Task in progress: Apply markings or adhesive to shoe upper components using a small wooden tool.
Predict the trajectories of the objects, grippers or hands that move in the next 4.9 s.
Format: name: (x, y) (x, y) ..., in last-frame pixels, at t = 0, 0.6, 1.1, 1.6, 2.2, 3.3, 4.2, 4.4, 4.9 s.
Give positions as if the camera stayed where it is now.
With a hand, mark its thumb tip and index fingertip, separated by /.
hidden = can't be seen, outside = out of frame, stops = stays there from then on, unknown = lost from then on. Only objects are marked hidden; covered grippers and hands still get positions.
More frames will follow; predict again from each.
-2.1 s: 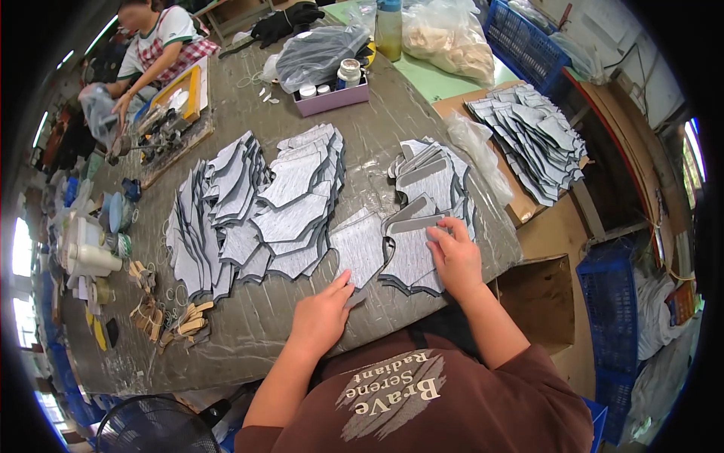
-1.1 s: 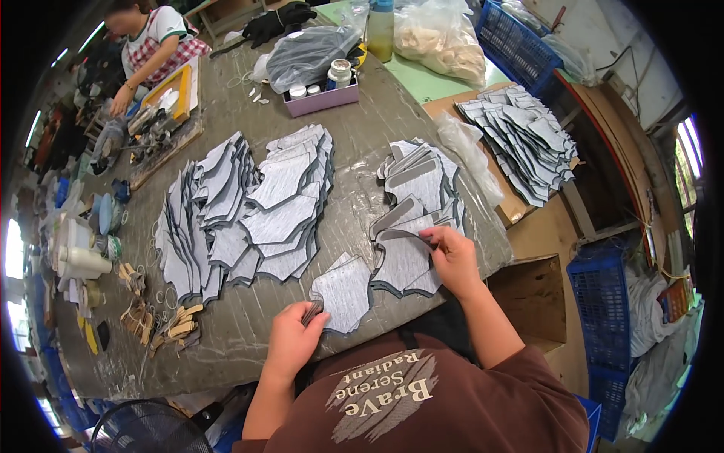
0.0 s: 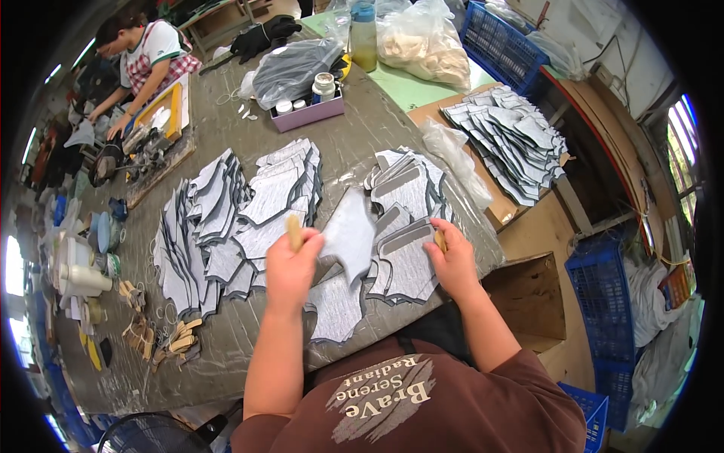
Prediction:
grey shoe upper piece: (336, 306) (336, 306) (336, 306) (336, 306) (336, 306) (332, 321) (404, 266) (409, 261) (409, 261)
dark grey adhesive strip: hidden (326, 303) (335, 306) (335, 307) (326, 294) (330, 304) (406, 242) (413, 242) (413, 242)
flat tan stick: (294, 232) hidden hidden hidden (274, 306) (296, 307) (319, 306) stops
left hand: (320, 241)/(320, 245) (314, 315)/(321, 302) (331, 318)/(331, 298) (330, 318)/(334, 303) (309, 310)/(305, 311) (313, 314)/(310, 314) (308, 313)/(324, 304) (329, 314)/(333, 300) (333, 316)/(332, 302)
right hand: (430, 247)/(433, 225) (357, 303)/(355, 303) (342, 313)/(341, 312) (341, 311)/(344, 314) (455, 258)/(459, 259) (359, 333)/(349, 312) (414, 242)/(413, 236) (355, 300)/(353, 296) (344, 310)/(344, 310)

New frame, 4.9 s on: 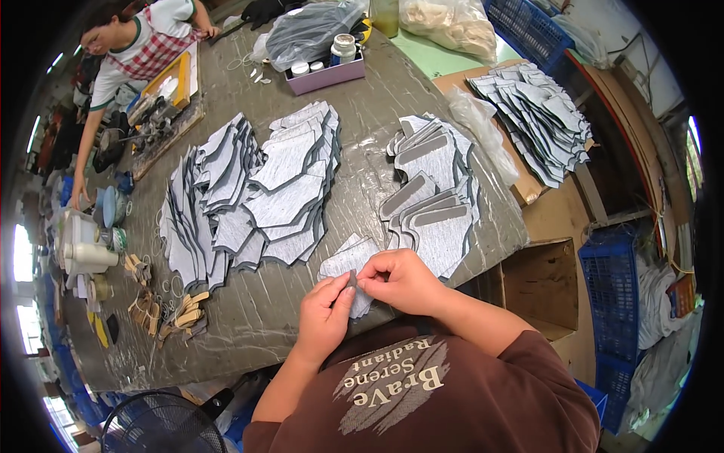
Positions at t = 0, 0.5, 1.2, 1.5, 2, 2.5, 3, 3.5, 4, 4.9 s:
grey shoe upper piece: (355, 283) (355, 283) (355, 283) (355, 283) (355, 283) (350, 294) (387, 287) (438, 233) stops
dark grey adhesive strip: (352, 280) (352, 281) (358, 310) (351, 278) (351, 273) (352, 272) (380, 265) (434, 212) stops
flat tan stick: (333, 275) (332, 272) (322, 295) (302, 280) (308, 277) (313, 283) (299, 286) hidden hidden (295, 274)
left hand: (349, 291)/(349, 275) (340, 285)/(351, 278) (333, 298)/(338, 302) (319, 280)/(319, 284) (325, 277)/(324, 281) (326, 283)/(322, 282) (319, 286)/(317, 275) (347, 289)/(347, 264) (346, 293)/(358, 267) (312, 279)/(310, 281)
right hand: (362, 284)/(362, 284) (361, 283)/(362, 283) (388, 272)/(389, 268) (383, 297)/(378, 289) (382, 297)/(376, 286) (378, 292)/(375, 279) (408, 254)/(408, 247) (360, 283)/(359, 279) (356, 283)/(356, 292) (394, 259)/(392, 258)

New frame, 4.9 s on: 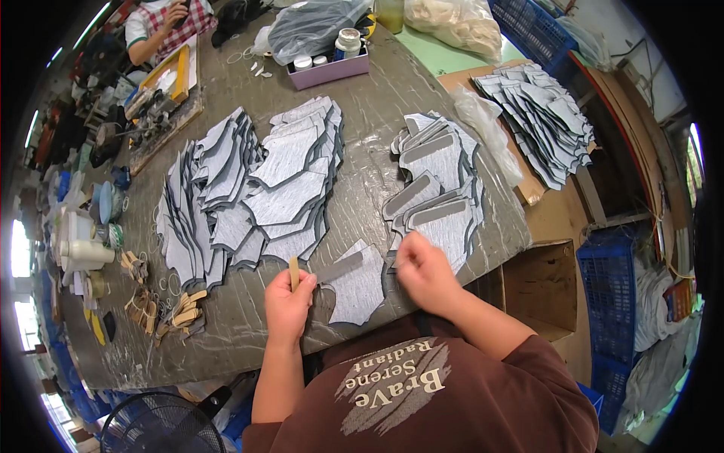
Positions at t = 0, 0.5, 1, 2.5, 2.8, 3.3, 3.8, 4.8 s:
grey shoe upper piece: hidden hidden hidden (359, 298) (359, 298) (359, 298) (359, 298) (416, 269)
dark grey adhesive strip: (338, 267) (351, 263) (351, 262) (429, 215) (429, 215) (429, 215) (429, 215) hidden
dark grey adhesive strip: hidden hidden hidden (353, 287) (367, 307) (342, 270) (346, 272) (397, 241)
flat tan stick: (294, 273) (312, 265) (315, 274) hidden hidden hidden hidden hidden
left hand: (312, 278)/(310, 280) (325, 273)/(323, 277) (325, 273)/(321, 276) (351, 288)/(355, 269) (360, 296)/(357, 280) (318, 282)/(316, 279) (324, 284)/(324, 283) (362, 256)/(363, 248)
right hand: (397, 259)/(395, 258) (379, 287)/(376, 271) (383, 287)/(379, 270) (359, 290)/(361, 290) (360, 286)/(365, 292) (384, 280)/(376, 273) (382, 288)/(376, 277) (494, 223)/(488, 215)

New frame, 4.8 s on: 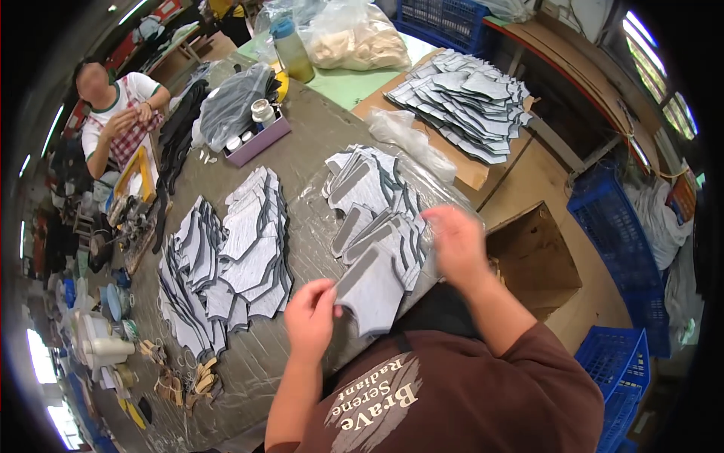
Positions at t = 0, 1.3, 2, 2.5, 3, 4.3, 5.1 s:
grey shoe upper piece: (372, 291) (331, 308) (327, 307) (377, 228) (372, 232) hidden hidden
dark grey adhesive strip: (358, 271) hidden hidden (357, 213) (347, 228) hidden hidden
stack of shoe uppers with strips: (376, 206) (376, 206) (376, 206) (376, 206) (375, 212) (317, 298) (326, 284)
left hand: (330, 292)/(330, 285) (335, 321)/(303, 287) (267, 306)/(301, 288) (336, 217)/(327, 206) (354, 157)/(354, 168) (261, 309)/(301, 259) (329, 305)/(312, 243)
right hand: (436, 224)/(429, 219) (357, 321)/(337, 280) (344, 315)/(329, 276) (379, 226)/(394, 210) (369, 237)/(396, 214) (343, 319)/(315, 255) (337, 299)/(306, 249)

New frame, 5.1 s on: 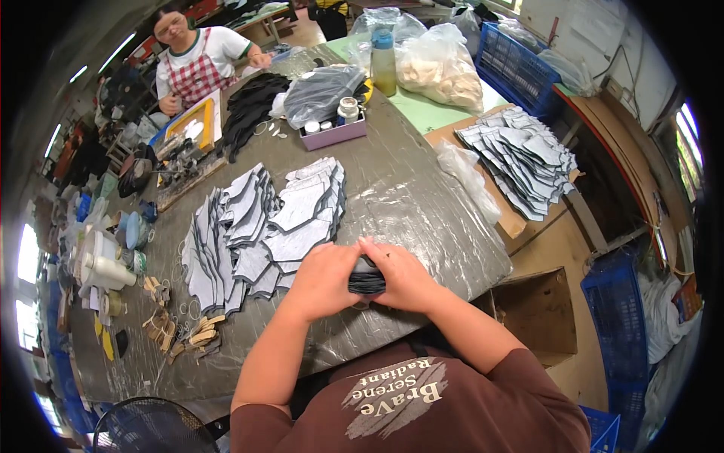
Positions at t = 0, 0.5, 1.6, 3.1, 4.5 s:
stack of shoe uppers with strips: (365, 277) (361, 285) (354, 310) (374, 300) (381, 299)
left hand: (360, 299)/(365, 237) (345, 322)/(316, 260) (264, 285)/(266, 280) (362, 326)/(363, 322) (352, 297)/(342, 261)
right hand: (368, 295)/(361, 240) (377, 330)/(389, 247) (368, 333)/(364, 262) (380, 325)/(368, 278) (384, 319)/(385, 263)

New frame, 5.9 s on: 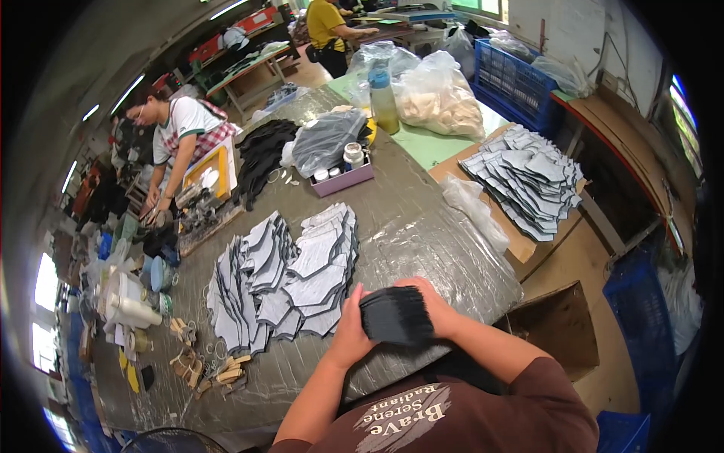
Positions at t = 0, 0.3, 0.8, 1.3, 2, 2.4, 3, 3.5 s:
stack of shoe uppers with strips: (396, 316) (399, 275) (367, 186) (370, 185) (377, 188) stops
pile of plain grey shoe uppers: (321, 267) (321, 267) (321, 267) (317, 269) (329, 283) (327, 290) (345, 296) (342, 301)
bunch of grey shoe uppers: hidden hidden hidden hidden hidden (332, 249) (363, 258) (419, 245)
left hand: (389, 335)/(361, 289) (394, 303)/(366, 265) (364, 208)/(338, 190) (349, 241)/(330, 223) (320, 312)/(302, 293) (343, 353)/(317, 324) (354, 348)/(331, 328) (354, 336)/(332, 316)
right hand: (399, 329)/(393, 298) (401, 305)/(393, 266) (375, 214)/(377, 178) (374, 209)/(390, 168) (389, 196)/(411, 165) (317, 236)/(328, 222) (368, 276)/(365, 248) (436, 250)/(435, 221)

